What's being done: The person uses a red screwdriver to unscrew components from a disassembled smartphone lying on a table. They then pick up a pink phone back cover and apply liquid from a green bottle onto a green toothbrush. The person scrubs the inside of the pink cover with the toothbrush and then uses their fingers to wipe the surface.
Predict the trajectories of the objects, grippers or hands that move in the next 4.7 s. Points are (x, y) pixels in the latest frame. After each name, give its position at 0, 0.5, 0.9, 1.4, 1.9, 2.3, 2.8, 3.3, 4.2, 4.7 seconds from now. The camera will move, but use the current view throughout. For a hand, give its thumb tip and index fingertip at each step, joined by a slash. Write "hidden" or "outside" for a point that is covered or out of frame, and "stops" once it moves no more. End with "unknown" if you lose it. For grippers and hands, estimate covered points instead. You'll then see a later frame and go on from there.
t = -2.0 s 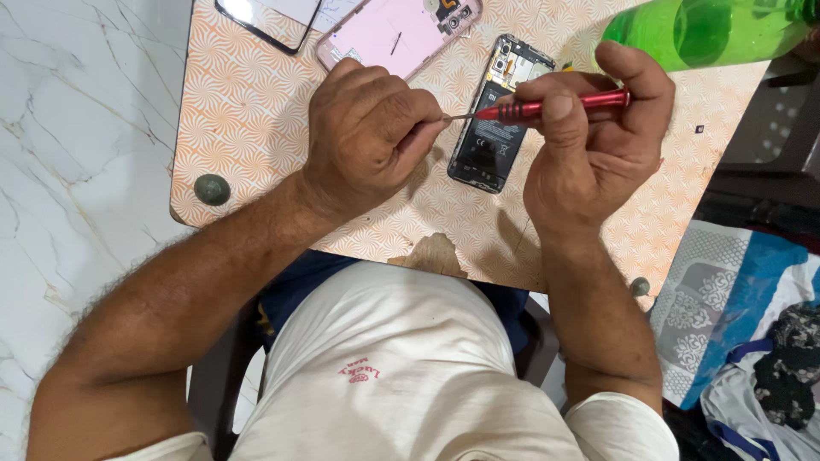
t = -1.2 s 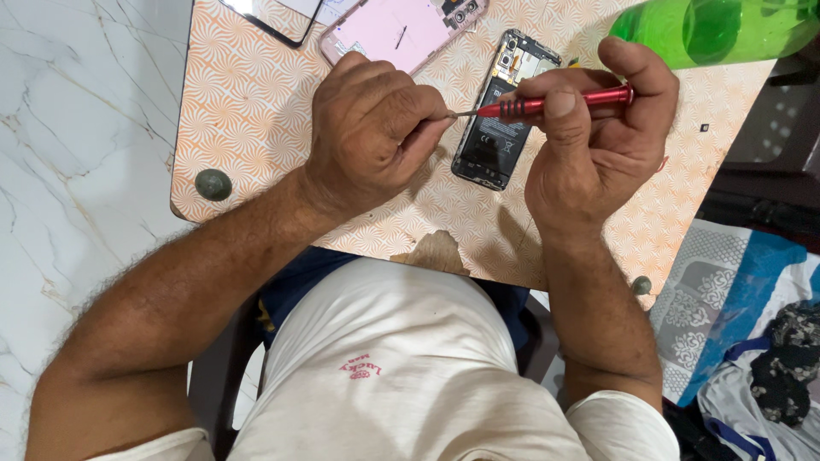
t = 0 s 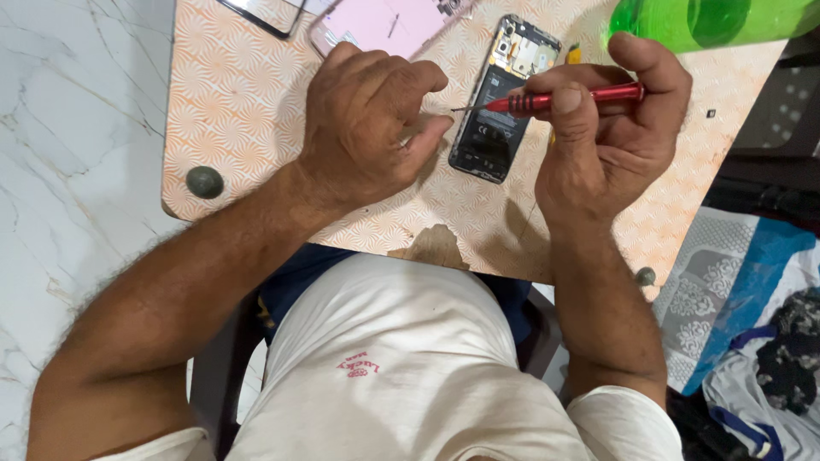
red precision screwdriver: (548, 100) (548, 141) (544, 139) (535, 144) (534, 147) (534, 147) (532, 146) (526, 147) (567, 172) (557, 194)
left hand: (438, 118)/(433, 88) (450, 156)/(451, 143) (452, 152)/(445, 148) (447, 154)/(430, 157) (445, 152)/(427, 158) (445, 155)/(428, 157) (443, 152)/(427, 155) (442, 158)/(427, 155) (442, 180)/(451, 149) (434, 197)/(447, 170)
right hand: (574, 89)/(616, 58) (569, 132)/(603, 104) (566, 128)/(601, 100) (553, 136)/(593, 109) (554, 139)/(598, 115) (553, 139)/(598, 115) (548, 137)/(593, 111) (535, 142)/(582, 116) (582, 166)/(629, 147) (569, 190)/(608, 172)

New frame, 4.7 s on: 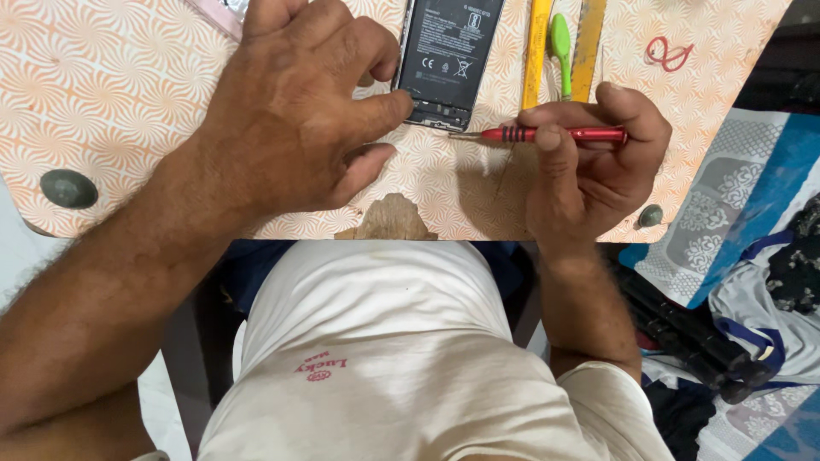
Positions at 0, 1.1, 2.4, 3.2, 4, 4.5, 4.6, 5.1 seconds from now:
red precision screwdriver: (538, 134) (528, 126) (524, 137) (501, 153) (484, 154) (491, 158) (490, 164) (503, 166)
right hand: (554, 129)/(605, 102) (541, 121)/(592, 93) (535, 131)/(589, 103) (486, 153)/(540, 127) (489, 162)/(494, 147) (472, 166)/(489, 156) (497, 163)/(493, 156) (502, 153)/(508, 147)

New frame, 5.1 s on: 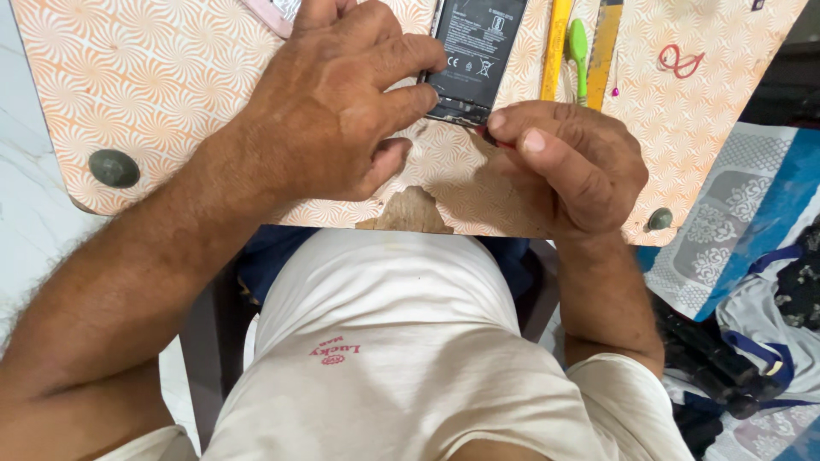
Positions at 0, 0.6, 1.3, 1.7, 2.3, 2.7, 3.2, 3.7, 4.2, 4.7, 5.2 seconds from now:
red precision screwdriver: (523, 152) (525, 148) (520, 149) (523, 144) stops
right hand: (521, 141)/(529, 133) (501, 151)/(526, 135) (534, 143)/(523, 136) (537, 137)/(527, 129) (544, 127)/(521, 116) (510, 138)/(540, 111) (507, 151)/(522, 126) (504, 142)/(518, 122) (521, 155)/(526, 128) (518, 145)/(524, 129) (523, 148)/(532, 130)

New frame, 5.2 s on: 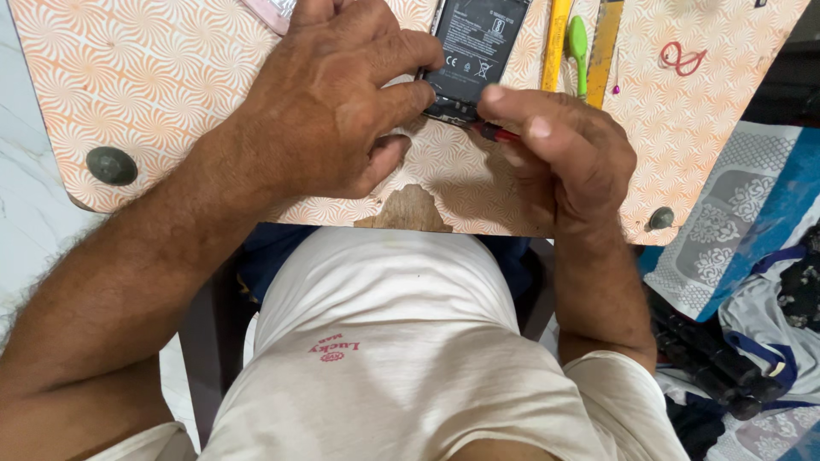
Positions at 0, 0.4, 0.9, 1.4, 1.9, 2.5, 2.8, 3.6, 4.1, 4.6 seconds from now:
red precision screwdriver: (519, 140) (515, 143) (515, 140) (510, 154) (514, 155) (524, 143) (522, 146) (510, 138) outside outside
left hand: (399, 134)/(412, 104) (397, 131)/(413, 106) (398, 131)/(410, 104) (395, 141)/(414, 106) (396, 140)/(407, 106) (394, 131)/(411, 106) (397, 139)/(410, 107) (401, 163)/(384, 156) (393, 165)/(380, 157) (385, 206)/(362, 190)
right hand: (522, 148)/(531, 130) (506, 159)/(513, 140) (509, 153)/(517, 124) (505, 155)/(509, 141) (493, 162)/(509, 144) (503, 135)/(527, 120) (496, 143)/(527, 122) (471, 131)/(520, 113) outside outside

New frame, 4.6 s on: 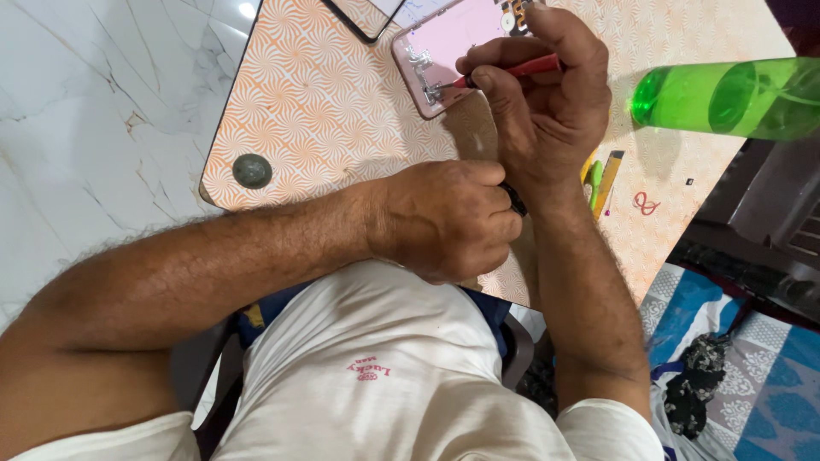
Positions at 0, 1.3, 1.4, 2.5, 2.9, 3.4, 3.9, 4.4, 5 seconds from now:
red precision screwdriver: (506, 73) (582, 108) (580, 110) (586, 129) (585, 134) stops
left hand: (475, 262)/(463, 247) (492, 140)/(500, 121) (494, 138)/(501, 122) (473, 126)/(490, 126) (482, 133)/(495, 133) (485, 130)/(494, 135) (488, 132)/(500, 136) (487, 129)/(496, 133) (494, 131)/(504, 133)
right hand: (481, 70)/(539, 13) (615, 94)/(646, 52) (613, 97)/(640, 56) (611, 116)/(665, 78) (602, 125)/(668, 80) (602, 125)/(666, 82) (607, 127)/(670, 86) (592, 128)/(659, 98) (597, 127)/(663, 96)

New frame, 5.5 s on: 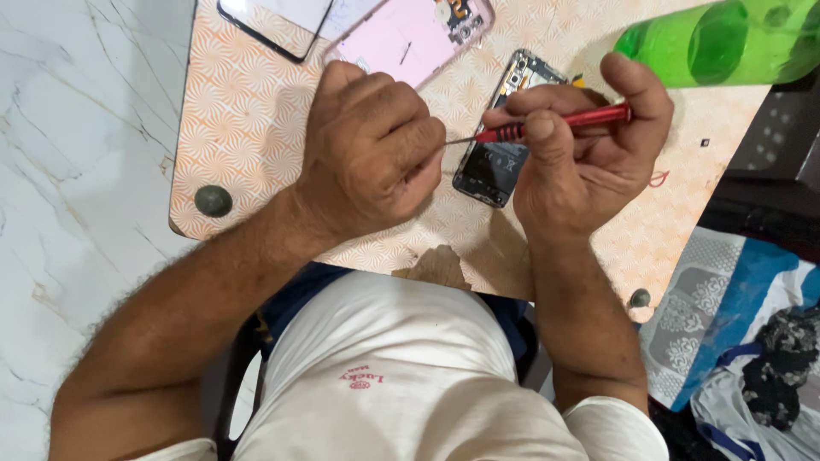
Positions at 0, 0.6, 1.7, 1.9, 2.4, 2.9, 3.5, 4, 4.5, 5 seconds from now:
red precision screwdriver: (538, 128) (540, 129) (573, 220) (573, 218) (570, 218) stops
left hand: (434, 138)/(436, 140) (436, 143)/(440, 138) (449, 219)/(474, 184) stops
right hand: (543, 119)/(610, 71) (552, 120)/(616, 77) (572, 217)/(634, 206) (573, 216)/(632, 204) (562, 218)/(621, 208) (558, 215)/(616, 202) stops

